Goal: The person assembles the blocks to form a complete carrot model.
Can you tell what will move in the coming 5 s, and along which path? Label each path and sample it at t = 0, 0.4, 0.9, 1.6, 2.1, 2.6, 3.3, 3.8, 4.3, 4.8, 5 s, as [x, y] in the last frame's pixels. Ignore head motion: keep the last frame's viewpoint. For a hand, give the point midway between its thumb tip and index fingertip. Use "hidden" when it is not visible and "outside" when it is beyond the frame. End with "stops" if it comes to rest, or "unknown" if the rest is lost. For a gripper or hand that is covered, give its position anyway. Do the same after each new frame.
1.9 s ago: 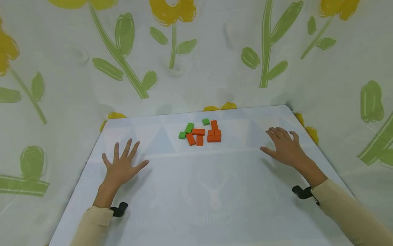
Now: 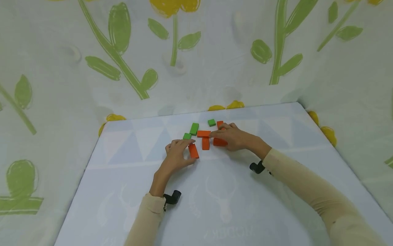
orange rectangular block: [193, 151] [192, 166] [193, 171] stops
orange rectangular block: [220, 142] [219, 143] [221, 141] [209, 163] [203, 167] stops
left hand: [194, 150] [193, 166] [194, 171] [194, 173] stops
right hand: [217, 141] [218, 143] [218, 143] [205, 164] [199, 168] [197, 169] [221, 128] [223, 125] [221, 126] [223, 127] [224, 131]

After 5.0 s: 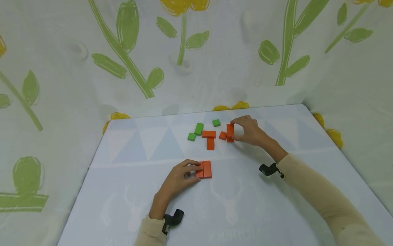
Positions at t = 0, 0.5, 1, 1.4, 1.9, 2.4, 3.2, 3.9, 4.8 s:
orange rectangular block: [230, 130] [227, 141] [222, 154] [217, 163] [215, 168] stops
small orange square block: [230, 139] [230, 139] [230, 139] [230, 139] [230, 139] [230, 139] [230, 138] [230, 139] [212, 175]
right hand: [230, 131] [227, 142] [222, 155] [217, 164] [215, 169] [215, 170] [230, 140] [231, 140] [212, 175]

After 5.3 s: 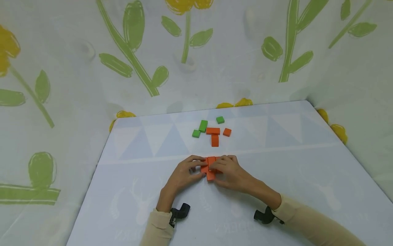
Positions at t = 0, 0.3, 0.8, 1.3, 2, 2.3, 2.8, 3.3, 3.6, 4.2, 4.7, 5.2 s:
small orange square block: [227, 132] [227, 132] [227, 132] [227, 132] [228, 133] [228, 137] [226, 156] [221, 173] [220, 176] stops
right hand: [211, 177] [211, 177] [212, 172] [227, 136] [227, 133] [228, 137] [227, 157] [223, 174] [221, 177] [220, 177] [222, 166] [224, 133]

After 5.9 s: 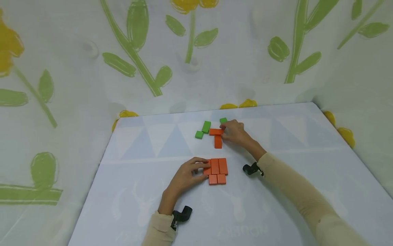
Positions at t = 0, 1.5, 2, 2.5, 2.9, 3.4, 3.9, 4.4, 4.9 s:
orange rectangular block: [216, 132] [222, 168] [220, 185] stops
right hand: [220, 132] [228, 169] [226, 186] [225, 191] [224, 189] [226, 187] [226, 150] [218, 140] [217, 143]

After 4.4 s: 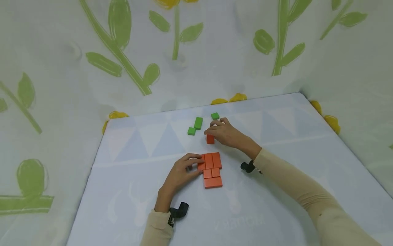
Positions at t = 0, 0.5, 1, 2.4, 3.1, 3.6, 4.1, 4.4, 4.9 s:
orange triangular block: [210, 138] [210, 140] [214, 138] [215, 180] [213, 189] stops
right hand: [209, 136] [208, 138] [210, 138] [214, 179] [211, 190] [211, 190] [214, 161] [211, 139] [199, 120]

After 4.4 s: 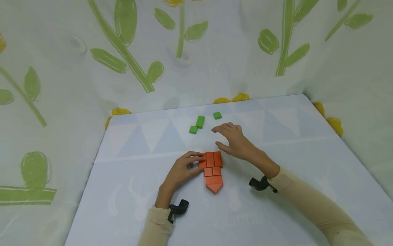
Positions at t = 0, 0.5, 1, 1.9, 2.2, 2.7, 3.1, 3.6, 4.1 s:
green rectangular block: [200, 122] [200, 122] [203, 124] [209, 144] [209, 146] stops
right hand: [213, 138] [201, 118] [204, 120] [208, 142] [207, 144] [207, 146] [209, 145] [198, 125] [192, 128]

